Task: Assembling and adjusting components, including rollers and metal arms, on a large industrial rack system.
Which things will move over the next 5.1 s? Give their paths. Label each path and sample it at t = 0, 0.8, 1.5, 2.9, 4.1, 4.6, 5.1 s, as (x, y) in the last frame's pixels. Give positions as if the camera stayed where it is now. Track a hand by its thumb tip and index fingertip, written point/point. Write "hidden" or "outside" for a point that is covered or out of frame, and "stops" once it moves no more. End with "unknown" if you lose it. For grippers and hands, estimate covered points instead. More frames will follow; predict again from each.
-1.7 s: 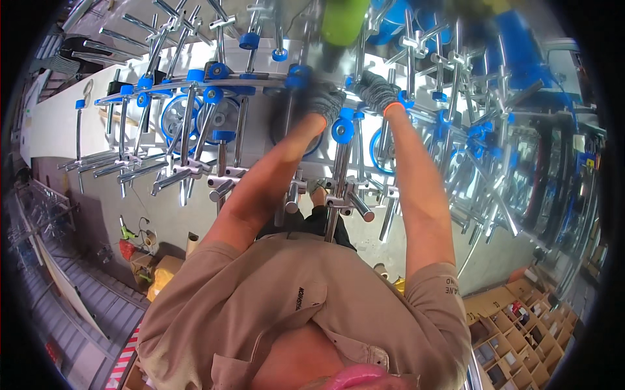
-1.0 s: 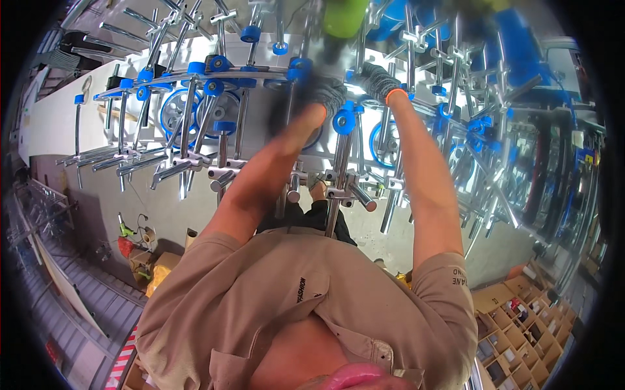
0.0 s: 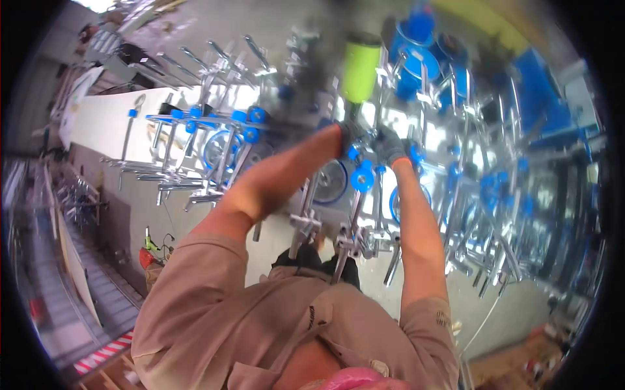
left hand: (346, 141)/(346, 141) (363, 126)/(369, 128) (356, 137)/(356, 137) (321, 137)/(319, 136) (322, 132)/(319, 130) (316, 131)/(313, 127) (336, 133)/(342, 138)
right hand: (352, 136)/(355, 130) (369, 142)/(372, 133) (354, 139)/(367, 138) (354, 135)/(346, 135) (341, 130)/(339, 130) (341, 131)/(335, 130) (383, 155)/(382, 158)

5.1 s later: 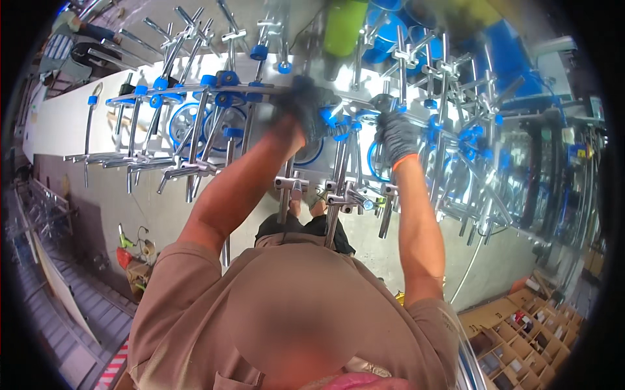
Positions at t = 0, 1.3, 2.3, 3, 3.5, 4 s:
blue roller on metal arm: hidden (381, 93) (377, 91) (374, 87) (371, 87) (366, 86)
left hand: (329, 86)/(335, 92) (354, 90)/(347, 86) (359, 86)/(362, 95) (352, 94)/(349, 97) (355, 97)/(356, 95) (351, 104)/(352, 105)
right hand: (381, 110)/(379, 113) (384, 89)/(375, 90) (384, 86)/(372, 91) (377, 82)/(372, 85) (371, 84)/(373, 82) (394, 96)/(385, 98)

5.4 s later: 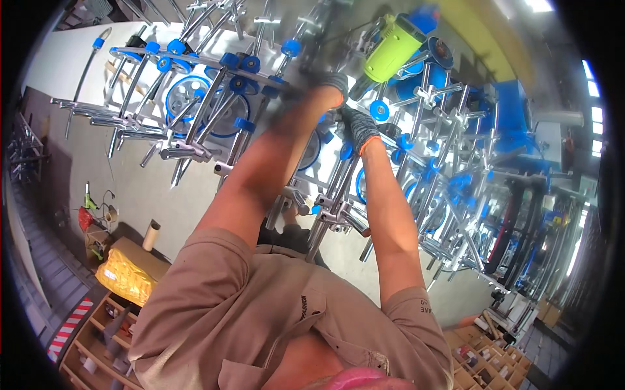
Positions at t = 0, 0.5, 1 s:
right hand: (343, 107)/(337, 112) (337, 103)/(335, 108) (354, 121)/(352, 117)

